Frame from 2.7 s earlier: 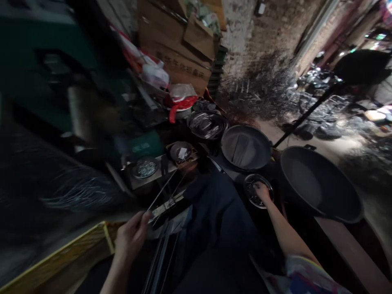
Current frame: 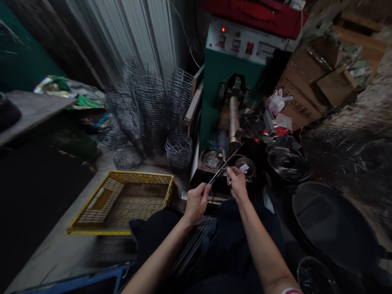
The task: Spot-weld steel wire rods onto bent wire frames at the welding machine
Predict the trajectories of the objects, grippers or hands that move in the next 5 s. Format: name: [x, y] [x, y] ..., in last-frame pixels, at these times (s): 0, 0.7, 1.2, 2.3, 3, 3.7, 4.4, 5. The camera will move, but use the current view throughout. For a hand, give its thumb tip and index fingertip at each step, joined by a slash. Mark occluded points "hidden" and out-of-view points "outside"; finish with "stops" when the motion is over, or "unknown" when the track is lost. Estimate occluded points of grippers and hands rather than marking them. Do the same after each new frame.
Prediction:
bent steel wire frame: [222, 169] [219, 168] [220, 168] [220, 167] [227, 166] [228, 173] [227, 172] [183, 189]
left hand: [210, 186]/[209, 194] [210, 183]/[208, 193] [211, 184]/[209, 192] [215, 174]/[210, 185] [214, 175]/[212, 182] [215, 174]/[213, 181] [211, 170]/[208, 175] [172, 192]/[165, 198]
right hand: [227, 167]/[228, 173] [226, 165]/[227, 170] [227, 165]/[229, 171] [231, 160]/[232, 166] [260, 210]/[258, 211] [263, 215]/[261, 216] [266, 215]/[263, 215] [269, 214]/[267, 213]

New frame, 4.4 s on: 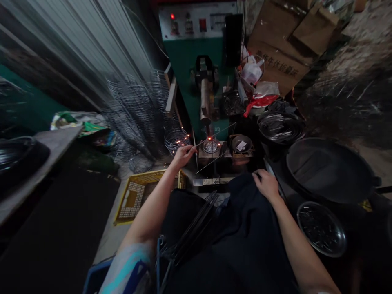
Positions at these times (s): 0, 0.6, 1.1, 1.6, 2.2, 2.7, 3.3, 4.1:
bent steel wire frame: [211, 148] [178, 169] [159, 179] [145, 186] [145, 185] [159, 183] [159, 187] hidden
yellow plastic crate: [146, 195] [146, 195] [146, 195] [146, 195] [148, 187] [152, 189] [153, 190] [150, 193]
left hand: [196, 149]/[196, 154] [170, 173]/[165, 179] unknown
right hand: [254, 175]/[253, 176] [257, 174]/[257, 174] [251, 173]/[256, 173] [244, 172]/[249, 173] stops

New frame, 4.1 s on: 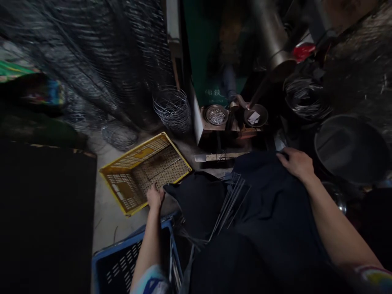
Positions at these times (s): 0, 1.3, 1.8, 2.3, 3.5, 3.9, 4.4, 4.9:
straight steel wire rod: hidden hidden hidden [355, 150] [272, 183] [273, 182] [269, 183] [268, 184]
right hand: [277, 154]/[279, 153] [315, 153]/[319, 154] unknown

